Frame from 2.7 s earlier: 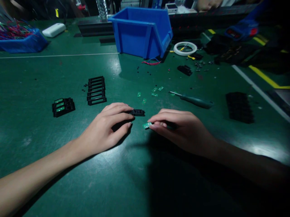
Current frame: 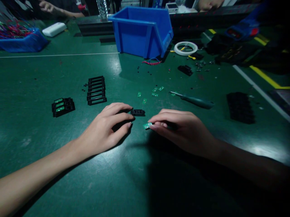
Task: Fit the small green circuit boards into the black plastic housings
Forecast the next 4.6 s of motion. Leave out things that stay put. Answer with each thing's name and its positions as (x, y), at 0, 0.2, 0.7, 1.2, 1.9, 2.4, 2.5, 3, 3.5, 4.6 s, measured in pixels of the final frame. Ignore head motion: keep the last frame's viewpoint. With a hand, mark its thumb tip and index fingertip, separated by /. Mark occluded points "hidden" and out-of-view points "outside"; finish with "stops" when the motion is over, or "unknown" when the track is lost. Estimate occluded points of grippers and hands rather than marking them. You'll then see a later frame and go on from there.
left hand: (130, 125)/(135, 119) (130, 125)/(135, 119) (130, 125)/(135, 119) (130, 125)/(135, 120) (130, 125)/(136, 119) (130, 125)/(136, 119) (130, 125)/(136, 119) (130, 125)/(136, 120) (131, 125)/(137, 120) (126, 122)/(126, 125)

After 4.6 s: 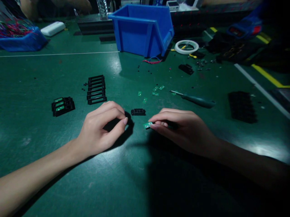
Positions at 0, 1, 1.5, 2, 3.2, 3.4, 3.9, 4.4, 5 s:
small green circuit board: (148, 125) (146, 134) (146, 133) (147, 133) (149, 128) (149, 128) (151, 126) (151, 126) (153, 125)
left hand: (127, 121)/(126, 125) (133, 150)/(146, 141) (133, 147)/(145, 139) (133, 144)/(144, 137) (131, 142)/(146, 131) (132, 140)/(147, 129) (132, 140)/(146, 127) (132, 141)/(146, 126) (133, 148)/(148, 123)
right hand: (154, 128)/(150, 126) (155, 137)/(148, 133) (155, 138)/(149, 135) (154, 138)/(149, 135) (155, 134)/(151, 130) (156, 133)/(152, 130) (157, 131)/(152, 128) stops

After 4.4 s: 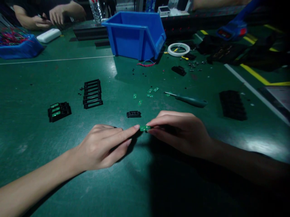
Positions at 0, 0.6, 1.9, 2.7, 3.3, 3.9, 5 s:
left hand: (128, 143)/(140, 128) (129, 150)/(141, 125) (130, 159)/(143, 125) (129, 158)/(141, 125) (130, 158)/(142, 124) (130, 160)/(142, 125) (130, 160)/(142, 127)

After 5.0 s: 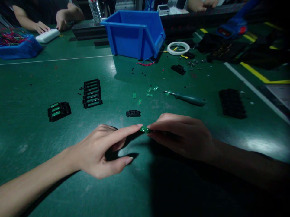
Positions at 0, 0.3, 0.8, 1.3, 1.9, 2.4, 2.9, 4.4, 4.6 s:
small green circuit board: (145, 130) (144, 130) (145, 128) (144, 129) (144, 132) (144, 131) (144, 132) (141, 135) (138, 139)
left hand: (129, 159)/(141, 125) (127, 158)/(140, 125) (129, 158)/(142, 126) (128, 143)/(138, 126) (127, 147)/(143, 134) (127, 146)/(143, 134) (128, 147)/(143, 135) (133, 147)/(138, 134) (132, 144)/(138, 135)
right hand: (152, 136)/(147, 131) (152, 136)/(148, 131) (153, 131)/(148, 131) (152, 131)/(149, 131) (152, 133)/(148, 134) (151, 131)/(149, 133) (150, 135)/(149, 137) (144, 131)/(145, 140) (142, 134)/(142, 143)

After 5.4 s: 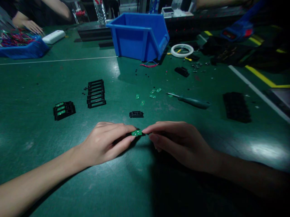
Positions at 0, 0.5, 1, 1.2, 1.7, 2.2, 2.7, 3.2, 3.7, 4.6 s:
right hand: (151, 138)/(142, 136) (151, 142)/(142, 137) stops

